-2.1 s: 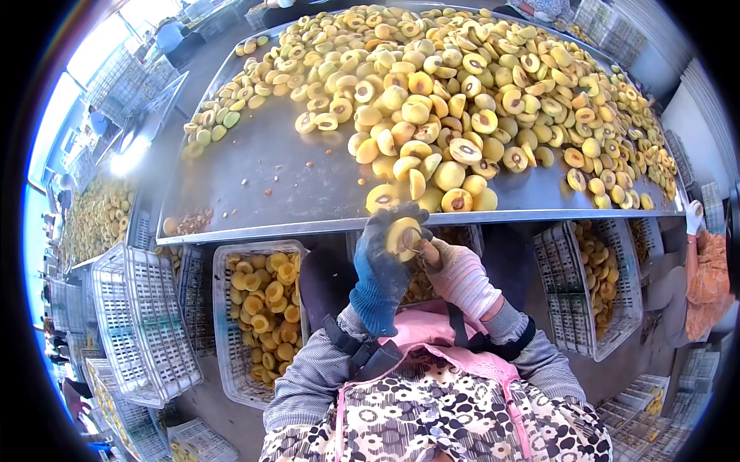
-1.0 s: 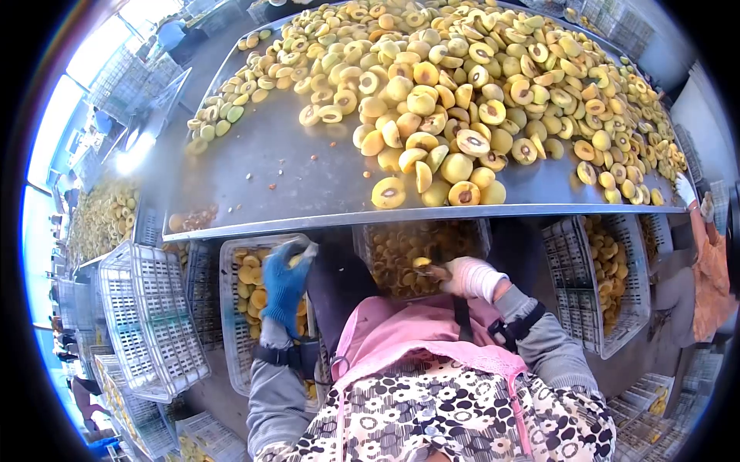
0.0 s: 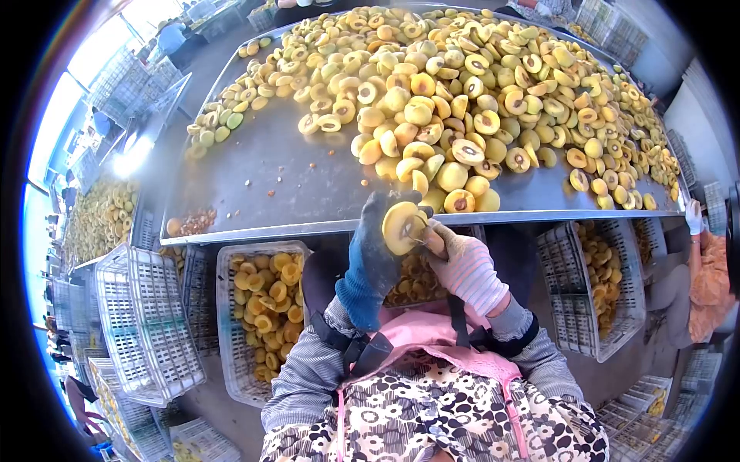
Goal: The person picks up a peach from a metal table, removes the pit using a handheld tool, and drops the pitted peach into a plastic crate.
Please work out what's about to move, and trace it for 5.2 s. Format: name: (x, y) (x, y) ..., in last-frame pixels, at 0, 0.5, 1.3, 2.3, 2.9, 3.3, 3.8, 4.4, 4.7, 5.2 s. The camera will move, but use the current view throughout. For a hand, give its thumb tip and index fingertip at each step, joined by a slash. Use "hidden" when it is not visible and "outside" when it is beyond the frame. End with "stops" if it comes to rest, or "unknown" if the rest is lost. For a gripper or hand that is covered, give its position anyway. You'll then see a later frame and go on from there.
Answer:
metal pitting tool: (428, 238) (430, 253) (422, 282) (429, 238) (425, 256) (416, 287) (437, 267) (426, 234) (432, 240) (431, 249)
yellow peach half: (402, 228) (419, 246) (306, 261) hidden hidden hidden hidden hidden hidden hidden
yellow peach half: (387, 167) (387, 167) (387, 167) (397, 220) (413, 240) (416, 261) hidden hidden hidden hidden
yellow peach half: hidden hidden hidden (383, 169) (383, 169) (383, 169) (383, 169) (368, 188) (402, 221) (422, 231)
left hand: (416, 225)/(397, 195) (415, 226)/(418, 213) (296, 248)/(290, 238) (408, 236)/(385, 197) (415, 220)/(415, 205) (407, 228)/(435, 235) (379, 181)/(378, 142) (362, 173)/(366, 168) (409, 216)/(396, 188) (438, 224)/(428, 200)
right hand: (427, 252)/(428, 218) (433, 260)/(427, 244) (443, 288)/(431, 286) (426, 255)/(429, 218) (425, 271)/(425, 249) (414, 317)/(397, 306) (445, 271)/(448, 265) (428, 248)/(425, 230) (425, 252)/(427, 228) (426, 258)/(430, 249)

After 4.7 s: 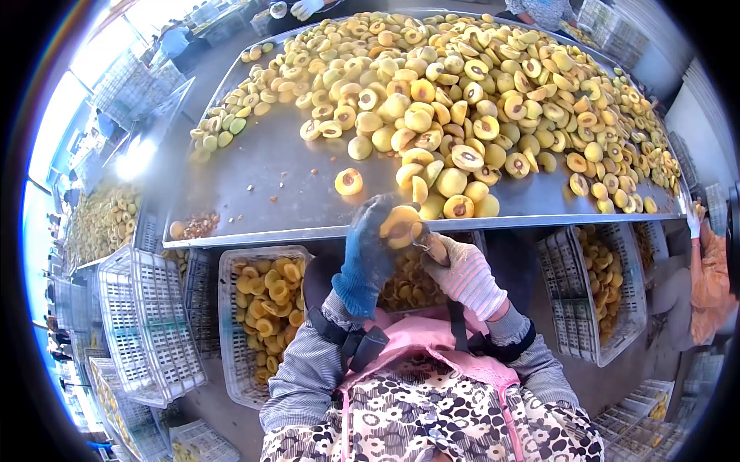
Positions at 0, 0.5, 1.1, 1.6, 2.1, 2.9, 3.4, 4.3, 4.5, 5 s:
metal pitting tool: (430, 246) (430, 255) (425, 279) (440, 270) (425, 237) (425, 266) (404, 290) (444, 281) (441, 272) (421, 228)
yellow peach half: (400, 226) (420, 237) (337, 258) hidden hidden hidden hidden hidden hidden hidden
orange-yellow peach half: (348, 181) (348, 181) (348, 181) (355, 188) (386, 218) (417, 242) (402, 269) hidden hidden hidden
yellow peach half: hidden hidden hidden hidden (409, 174) (409, 174) (409, 174) (373, 187) (327, 178) (327, 178)
pale greenish peach half: hidden hidden hidden hidden hidden hidden hidden (411, 179) (391, 189) (391, 189)
left hand: (407, 222)/(395, 195) (435, 230)/(426, 206) (340, 240)/(346, 235) (352, 187)/(350, 164) (390, 211)/(378, 192) (388, 212)/(419, 207) (390, 226)/(404, 213) (427, 211)/(414, 203) (385, 210)/(367, 191) (379, 216)/(354, 181)
right hand: (424, 257)/(425, 234) (425, 264)/(428, 254) (428, 303)/(420, 298) (446, 275)/(448, 268) (417, 251)/(419, 222) (418, 278)/(416, 271) (398, 311)/(382, 299) (447, 284)/(449, 282) (445, 279)/(445, 273) (420, 247)/(418, 217)

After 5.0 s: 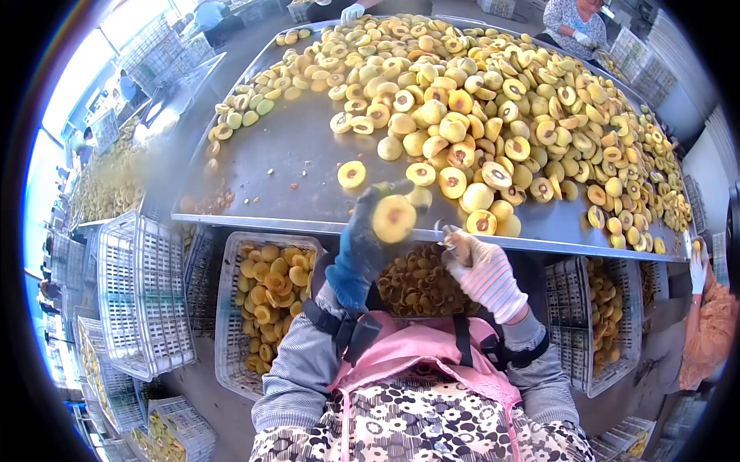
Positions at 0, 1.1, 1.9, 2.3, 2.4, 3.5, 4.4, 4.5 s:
metal pitting tool: (447, 239) (458, 286) (462, 246) (447, 268) (446, 276) (450, 288) (452, 254) (449, 257)
yellow peach half: (351, 174) (351, 174) (351, 174) (351, 174) (351, 174) (365, 183) (437, 240) (438, 241)
pale greenish peach half: (419, 199) (419, 199) (437, 230) (440, 249) (444, 256) hidden hidden hidden
left hand: (409, 221)/(389, 183) (299, 255)/(283, 243) (444, 249)/(439, 202) (452, 244)/(443, 214) (456, 249)/(457, 222) (361, 185)/(362, 161) (453, 240)/(447, 210) (457, 236)/(453, 213)
right hand: (445, 258)/(446, 228) (455, 305)/(452, 300) (456, 258)/(465, 225) (442, 281)/(446, 256) (436, 289)/(439, 264) (451, 288)/(456, 284) (446, 268)/(452, 242) (446, 267)/(449, 255)

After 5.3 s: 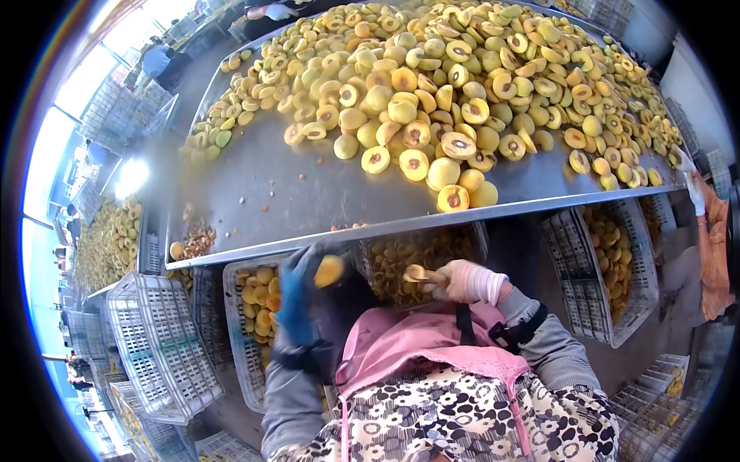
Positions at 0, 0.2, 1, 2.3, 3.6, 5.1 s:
metal pitting tool: (429, 277) (445, 260) (437, 227) (426, 286) (449, 231) (425, 282)
yellow peach half: (376, 159) (376, 159) (409, 206) (318, 273) hidden hidden
yellow peach half: (414, 164) (414, 164) (414, 164) (414, 164) (421, 215) (305, 276)
left hand: (321, 246)/(333, 238) (303, 234)/(284, 217) (408, 210)/(395, 184) (307, 241)/(317, 253) (436, 216)/(406, 179) (305, 243)/(307, 245)
right hand: (441, 293)/(439, 289) (450, 260)/(453, 261) (433, 243)/(434, 214) (439, 295)/(438, 292) (449, 246)/(450, 215) (438, 289)/(433, 285)

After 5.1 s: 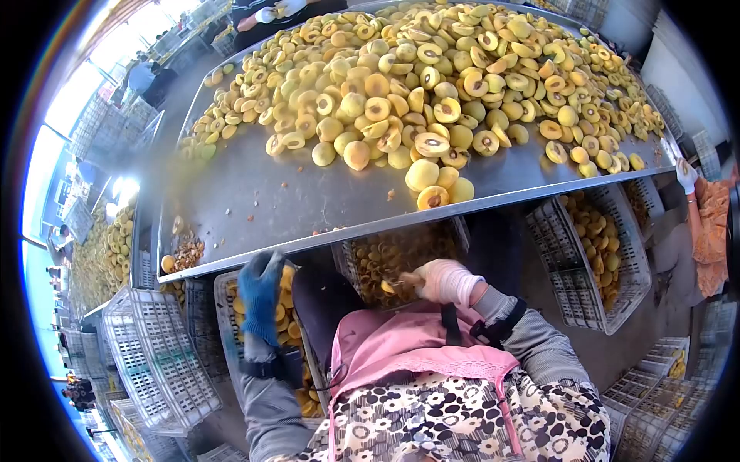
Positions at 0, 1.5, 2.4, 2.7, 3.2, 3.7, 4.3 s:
metal pitting tool: (406, 280) (422, 229) (415, 281) (423, 266) (453, 219) (437, 237) (431, 263)
peach half with red pit: (434, 199) (390, 225) (301, 268) hidden hidden hidden hidden
pale yellow peach half: (422, 174) (422, 174) (422, 174) (422, 174) (401, 179) (414, 229) (434, 242)
left hand: (285, 246)/(288, 248) (385, 208)/(400, 189) (304, 228)/(315, 225) (361, 216)/(341, 190) (403, 174)/(400, 161) (398, 205)/(418, 187) (432, 204)/(444, 212)
right hand: (418, 285)/(414, 282) (420, 243)/(420, 222) (422, 297)/(414, 293) (438, 270)/(435, 262) (449, 231)/(447, 208) (432, 249)/(435, 215) (423, 282)/(416, 265)

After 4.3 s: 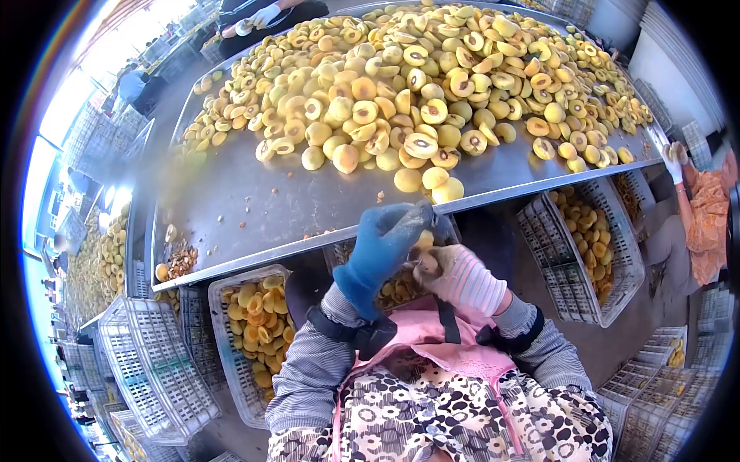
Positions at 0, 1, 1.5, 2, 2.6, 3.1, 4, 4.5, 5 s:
metal pitting tool: (422, 262) (437, 255) (426, 233) (416, 269) (425, 272) (422, 272) (420, 317) (413, 309) (374, 229)
yellow peach half: (407, 179) (401, 181) (404, 213) (412, 246) hidden hidden hidden hidden hidden
orange-yellow peach half: (435, 178) (435, 178) (435, 178) (435, 178) (434, 185) (328, 282) (167, 434) (266, 334) (334, 237)
left hand: (421, 203)/(432, 211) (404, 187)/(386, 170) (421, 210)/(407, 182) (396, 199)/(423, 220) (427, 202)/(417, 183) (381, 191)/(365, 179) (157, 430)/(153, 417) (238, 338)/(254, 315) (317, 227)/(322, 207)
right hand: (415, 281)/(408, 265) (443, 257)/(442, 250) (419, 241)/(421, 218) (404, 282)/(391, 264) (425, 279)/(424, 276) (420, 290)/(413, 281) (425, 334)/(416, 314) (417, 321)/(412, 308) (371, 248)/(366, 217)

